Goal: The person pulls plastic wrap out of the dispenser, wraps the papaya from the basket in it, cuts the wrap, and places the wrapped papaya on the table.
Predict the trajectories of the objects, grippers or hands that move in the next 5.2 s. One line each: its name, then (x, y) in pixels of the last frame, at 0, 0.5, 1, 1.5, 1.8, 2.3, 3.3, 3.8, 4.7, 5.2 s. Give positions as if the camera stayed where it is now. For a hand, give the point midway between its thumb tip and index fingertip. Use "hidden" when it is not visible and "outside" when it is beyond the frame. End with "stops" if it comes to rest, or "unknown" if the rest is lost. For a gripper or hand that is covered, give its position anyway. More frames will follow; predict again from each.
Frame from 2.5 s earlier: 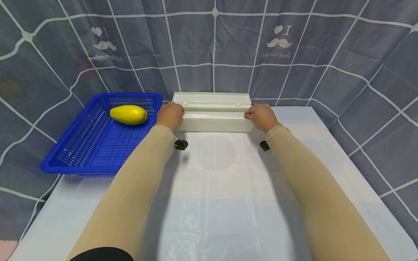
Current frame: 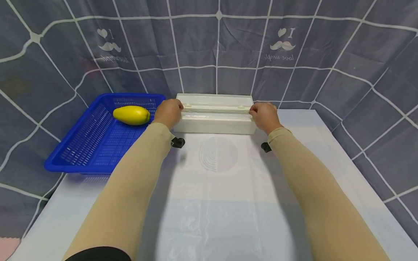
clear plastic wrap sheet: (216, 114) (217, 112) (216, 110) (217, 109) (217, 107) (217, 105) (216, 99) stops
left hand: (177, 109) (177, 105) (175, 102) (175, 96) (174, 93) (172, 89) (165, 79) (163, 76) (157, 76) (152, 81)
right hand: (248, 113) (251, 109) (253, 105) (255, 102) (256, 100) (259, 95) (265, 86) (269, 83) (277, 84) (280, 88)

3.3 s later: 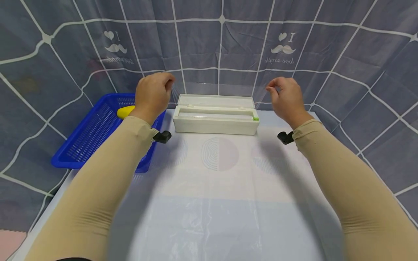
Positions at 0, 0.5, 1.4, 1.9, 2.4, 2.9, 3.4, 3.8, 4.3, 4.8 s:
clear plastic wrap sheet: (219, 99) (219, 98) (219, 98) (219, 99) (218, 107) (219, 116) (219, 132) (218, 143) (217, 149) (217, 150)
left hand: (170, 80) (168, 77) (163, 77) (159, 81) (157, 96) (160, 114) (169, 138) (174, 155) (180, 164) (184, 166)
right hand: (266, 88) (270, 84) (278, 85) (281, 89) (284, 101) (283, 115) (276, 140) (265, 158) (255, 165) (251, 165)

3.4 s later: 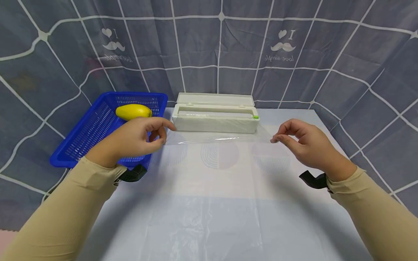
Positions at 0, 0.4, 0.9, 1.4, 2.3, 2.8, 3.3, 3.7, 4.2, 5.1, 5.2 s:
clear plastic wrap sheet: (217, 130) (217, 142) (216, 148) (217, 149) (216, 151) (215, 151) stops
left hand: (167, 137) (173, 154) (179, 163) (182, 166) (182, 169) (181, 173) (173, 184) (169, 184) (177, 176) stops
right hand: (275, 139) (265, 157) (254, 164) (250, 164) (248, 170) (248, 181) (251, 187) (256, 189) (252, 181) stops

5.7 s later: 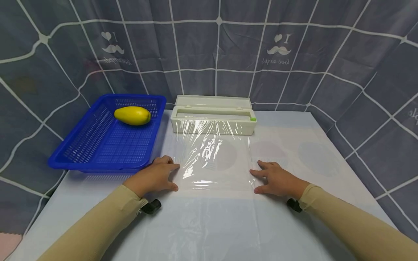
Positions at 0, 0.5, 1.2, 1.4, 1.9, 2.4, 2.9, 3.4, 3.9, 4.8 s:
left hand: (177, 178) (175, 178) (175, 179) (175, 179) (174, 180) (173, 179) (183, 162) (148, 109) (132, 108) (130, 116)

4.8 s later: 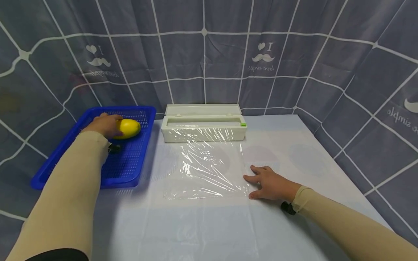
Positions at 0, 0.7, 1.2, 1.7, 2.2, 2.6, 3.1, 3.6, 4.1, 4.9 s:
yellow papaya: (128, 128) (127, 130) (128, 132) (124, 125) (126, 113) (138, 110) (169, 120) (194, 138) (209, 151) (214, 157)
left hand: (119, 127) (121, 131) (120, 133) (119, 126) (122, 114) (135, 110) (165, 121) (191, 139) (205, 150) (210, 157)

